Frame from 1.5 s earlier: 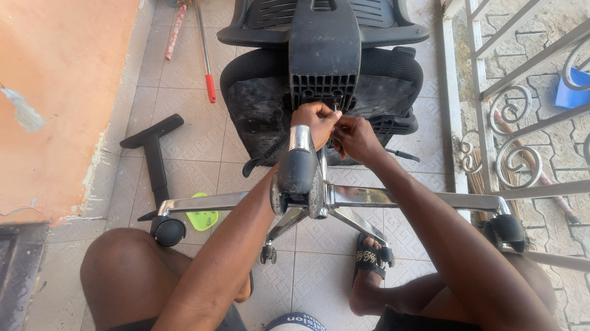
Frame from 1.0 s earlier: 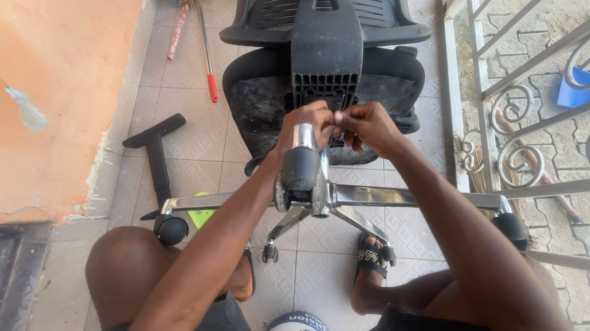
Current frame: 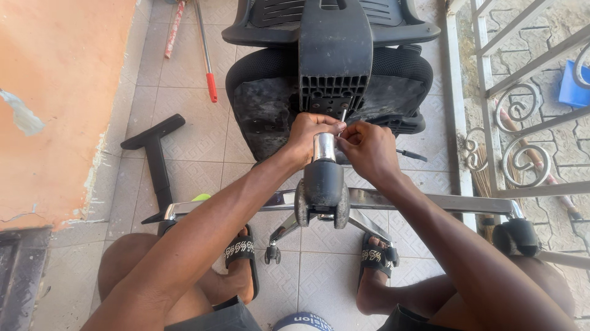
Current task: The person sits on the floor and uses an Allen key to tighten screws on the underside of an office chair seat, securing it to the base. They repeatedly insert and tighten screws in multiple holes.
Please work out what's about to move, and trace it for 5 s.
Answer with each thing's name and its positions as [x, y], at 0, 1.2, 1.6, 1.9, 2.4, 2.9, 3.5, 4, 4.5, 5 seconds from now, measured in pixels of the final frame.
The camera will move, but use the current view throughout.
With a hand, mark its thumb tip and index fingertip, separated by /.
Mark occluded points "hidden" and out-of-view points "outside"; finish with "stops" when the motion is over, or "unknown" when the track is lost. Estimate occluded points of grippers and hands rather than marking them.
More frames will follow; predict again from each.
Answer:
right hand: [342, 141]/[346, 136] [341, 130]/[337, 133] [338, 133]/[343, 131] [358, 129]/[342, 141] [341, 133]/[337, 138] [346, 128]/[335, 132] stops

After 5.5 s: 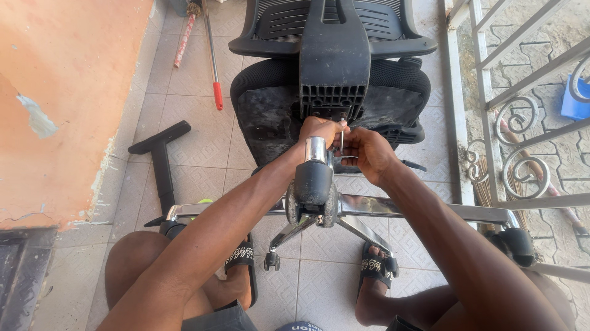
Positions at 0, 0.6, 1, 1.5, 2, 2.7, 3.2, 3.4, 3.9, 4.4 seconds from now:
left hand: [343, 122]/[346, 131] [348, 124]/[342, 136] [342, 123]/[349, 129] [345, 123]/[343, 132] [346, 122]/[336, 137] [344, 122]/[336, 137] [345, 124]/[339, 138] [344, 122]/[345, 131] [348, 128]/[339, 142] [342, 123]/[348, 132]

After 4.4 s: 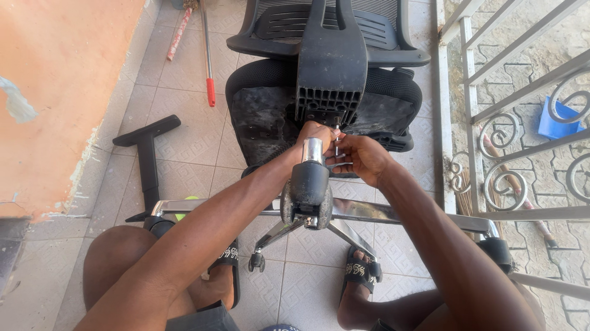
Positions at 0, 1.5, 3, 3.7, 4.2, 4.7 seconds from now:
right hand: [339, 140]/[329, 145] [335, 143]/[332, 148] [338, 142]/[335, 149] [334, 145]/[341, 151] [341, 145]/[340, 151] [339, 157]/[338, 162]

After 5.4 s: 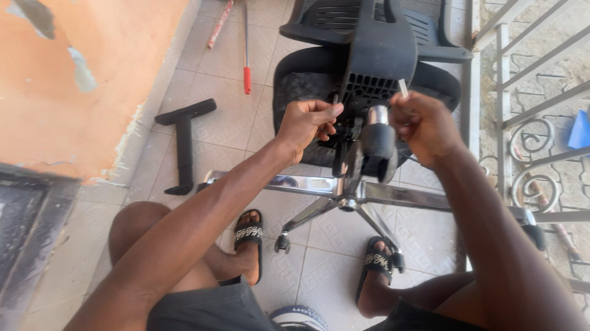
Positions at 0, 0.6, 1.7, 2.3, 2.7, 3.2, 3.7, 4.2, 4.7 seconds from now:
silver Allen key: [403, 90] [306, 81] [193, 142] hidden hidden hidden hidden [358, 132] [342, 132]
black screw: [336, 100] [275, 99] [187, 155] hidden hidden hidden [217, 197] stops
left hand: [339, 106]/[335, 117] [285, 109]/[282, 115] [137, 126]/[147, 141] [123, 108]/[112, 107] [138, 112]/[128, 122] [193, 105]/[180, 111] [318, 122]/[311, 121] [340, 143]/[339, 136] [337, 128]/[338, 124]
right hand: [404, 100]/[397, 105] [289, 86]/[286, 116] [188, 150]/[190, 156] [209, 178]/[213, 177] [212, 185]/[217, 183] [200, 154]/[202, 156] [406, 172]/[389, 174] [360, 130]/[352, 132] [349, 144]/[346, 139]

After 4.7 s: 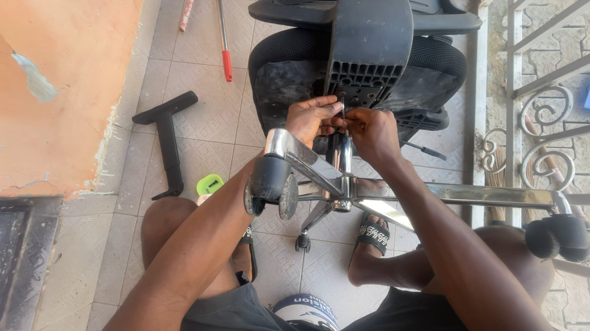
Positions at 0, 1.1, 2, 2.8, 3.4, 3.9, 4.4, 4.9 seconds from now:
silver Allen key: [343, 110] [343, 103] [345, 101] [342, 97] [335, 119] [330, 105] [337, 102] [342, 101]
left hand: [337, 107]/[337, 101] [348, 101]/[345, 104] [347, 101]/[340, 103] [342, 87]/[331, 93] [329, 119]/[325, 127] [318, 95]/[318, 99] [331, 92]/[331, 95] [341, 89]/[341, 94]
right hand: [351, 124]/[347, 118] [342, 118]/[339, 115] [337, 112]/[332, 113] [338, 100]/[325, 101] [347, 110]/[336, 115] [344, 101]/[335, 108] [344, 103]/[342, 106] [344, 108]/[344, 103]

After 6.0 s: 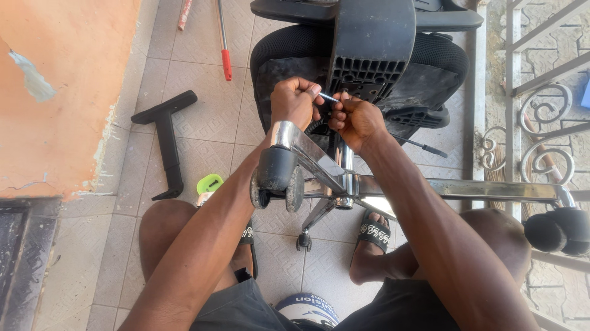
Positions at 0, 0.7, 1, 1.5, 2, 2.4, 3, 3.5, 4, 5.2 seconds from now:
silver Allen key: [330, 97] [342, 95] [341, 96] [340, 98] [339, 96] [338, 97] [339, 97] [339, 93] stops
left hand: [317, 84]/[319, 92] [317, 85]/[319, 91] [317, 85]/[319, 93] [316, 89]/[318, 97] [314, 108]/[318, 106] [330, 100]/[325, 99] [338, 102]/[337, 97] [339, 97]/[336, 99] [342, 98]/[338, 103] [346, 90]/[347, 83]
right hand: [346, 96]/[340, 96] [330, 86]/[310, 93] [328, 85]/[316, 92] [324, 93]/[316, 95] [322, 103]/[320, 104] [327, 103]/[324, 107] [333, 107]/[330, 107] [329, 106]/[320, 112] [334, 105]/[324, 113] [346, 97]/[338, 97]

